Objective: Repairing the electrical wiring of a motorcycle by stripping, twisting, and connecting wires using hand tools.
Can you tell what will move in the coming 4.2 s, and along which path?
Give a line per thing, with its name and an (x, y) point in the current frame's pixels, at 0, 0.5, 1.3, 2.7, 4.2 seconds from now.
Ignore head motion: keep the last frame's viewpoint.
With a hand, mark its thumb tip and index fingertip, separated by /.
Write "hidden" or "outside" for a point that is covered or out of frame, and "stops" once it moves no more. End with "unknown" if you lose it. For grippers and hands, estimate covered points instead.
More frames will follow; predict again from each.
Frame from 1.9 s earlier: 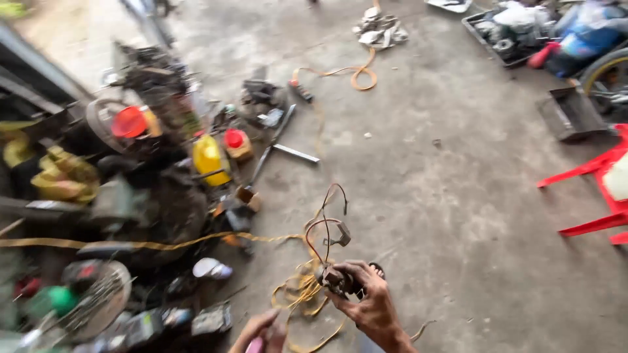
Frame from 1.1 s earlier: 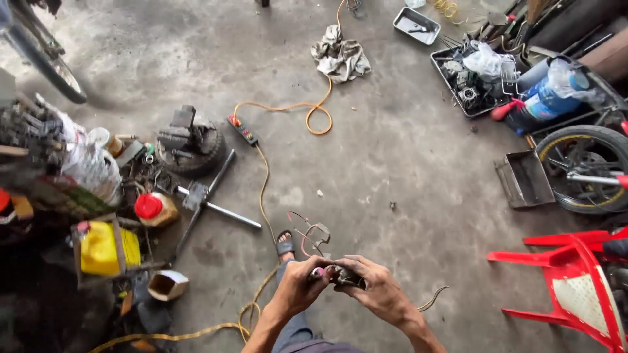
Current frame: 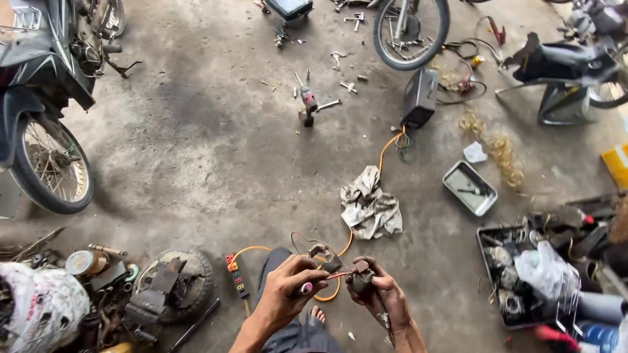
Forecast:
starter relay with thin wires: (361, 278) (325, 93) outside outside hidden
red cable with ring terminals: (334, 276) (294, 93) outside outside hidden
small pink lighter: (306, 288) (275, 97) outside outside hidden
left hand: (325, 282)/(327, 273) (275, 96)/(278, 90) outside outside (334, 2)/(341, 3)
right hand: (373, 282)/(356, 263) (328, 81)/(322, 89) outside outside (371, 43)/(370, 46)

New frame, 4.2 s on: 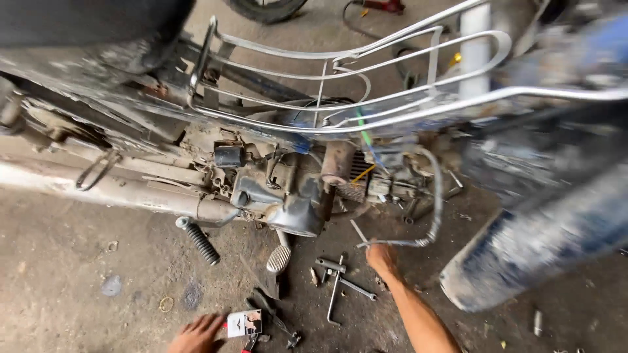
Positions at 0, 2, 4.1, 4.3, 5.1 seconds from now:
starter relay with thin wires: hidden (465, 333) (466, 323) (466, 331) outside
long T-handle socket wrench: (360, 233) outside outside outside outside
right hand: (370, 248)/(375, 250) (496, 317)/(438, 324) (495, 304)/(446, 303) (489, 311)/(449, 306) (535, 352)/(484, 335)

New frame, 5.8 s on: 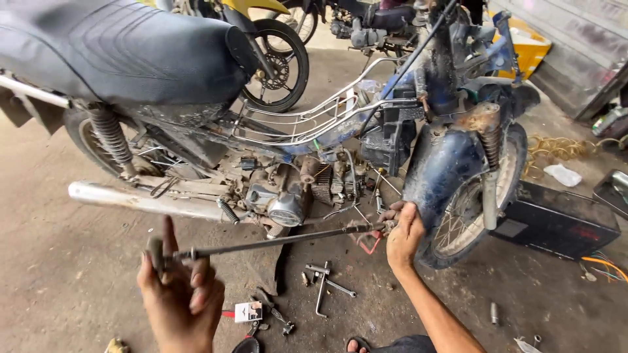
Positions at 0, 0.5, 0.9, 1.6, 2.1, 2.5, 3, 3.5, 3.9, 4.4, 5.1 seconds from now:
starter relay with thin wires: (392, 224) (355, 245) (379, 229) (374, 229) (351, 231) (371, 234) (363, 236) (339, 249) (354, 240) (364, 236) (360, 237)
red cable with ring terminals: (368, 245) (350, 278) (355, 247) (358, 231) (328, 255) (348, 252) (347, 248) (322, 273) (331, 256) (343, 247) (337, 250)
long T-handle socket wrench: (270, 243) (256, 240) (254, 265) (242, 262) (200, 252) (246, 279) (247, 276) (195, 268) (226, 276) (237, 273) (241, 264)
left hand: (159, 249)/(180, 220) (172, 228)/(156, 216) (146, 270)/(183, 248) (111, 265)/(115, 263) (61, 288)/(49, 274) (123, 293)/(154, 288) (108, 284)/(110, 295) (54, 318)/(56, 305) (100, 292)/(118, 279) (118, 265)/(134, 281) (126, 249)/(140, 266)
right hand: (408, 210)/(390, 213) (368, 220)/(350, 230) (392, 216)/(382, 216) (387, 220)/(378, 218) (365, 217)/(357, 216) (379, 220)/(376, 221) (372, 222)/(366, 219) (353, 231)/(345, 228) (366, 225)/(360, 223) (374, 223)/(369, 221) (368, 222)/(365, 219)

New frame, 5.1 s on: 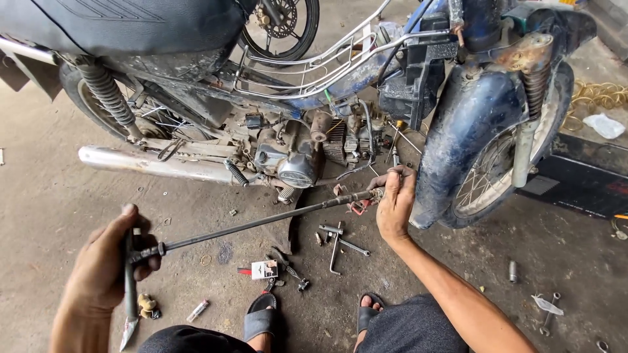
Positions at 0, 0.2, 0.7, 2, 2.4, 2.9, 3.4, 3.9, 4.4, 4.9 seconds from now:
starter relay with thin wires: (382, 192) (371, 195) (365, 202) (349, 254) (329, 247) (393, 272) hidden hidden hidden hidden
red cable with ring terminals: (356, 207) (347, 218) (344, 223) (336, 256) (315, 248) (294, 256) (317, 241) (344, 277) (333, 277) (320, 264)
long T-handle socket wrench: (255, 223) (242, 202) (232, 207) (205, 250) stops
left hand: (132, 209)/(150, 226) (117, 213)/(153, 196) (197, 202)/(196, 197) (212, 249)/(211, 250) (322, 251)/(322, 241) (292, 238)/(300, 230) (318, 237)/(321, 233) (330, 278)/(319, 287) (315, 283)/(326, 278) (303, 264)/(303, 278)
right hand: (391, 176)/(387, 173) (386, 175)/(378, 170) (377, 178)/(371, 181) (343, 247)/(344, 250) (332, 246)/(327, 244) (380, 264)/(385, 256) (340, 254)/(323, 224) (348, 286)/(344, 267) (344, 296)/(331, 271) (328, 275)/(322, 258)

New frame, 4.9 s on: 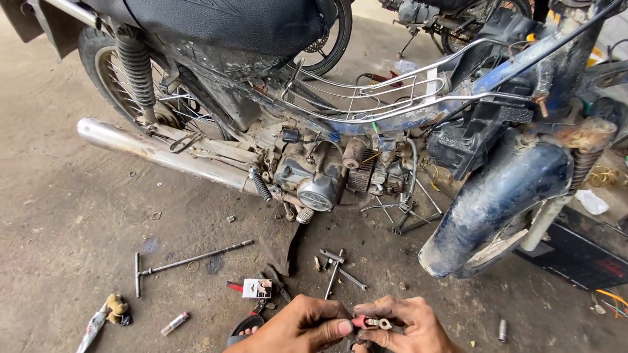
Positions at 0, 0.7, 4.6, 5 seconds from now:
red cable with ring terminals: (362, 322) (357, 271) hidden hidden
left hand: (353, 324)/(346, 338) (344, 287)/(341, 287) unknown
right hand: (363, 333)/(358, 311) (366, 276)/(355, 266) outside unknown

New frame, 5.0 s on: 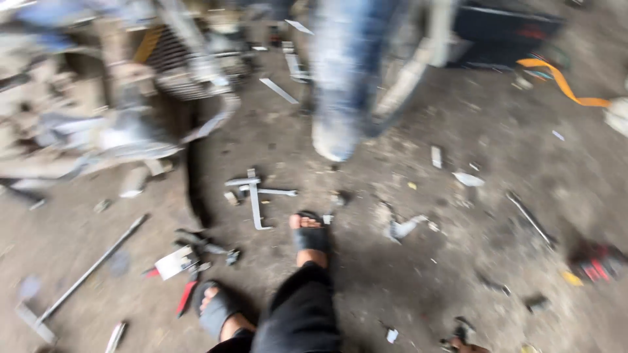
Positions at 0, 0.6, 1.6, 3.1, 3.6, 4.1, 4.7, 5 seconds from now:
red cable with ring terminals: hidden hidden (226, 248) hidden outside outside outside (190, 240)
small white plastic bottle: hidden (62, 346) hidden (72, 338) stops

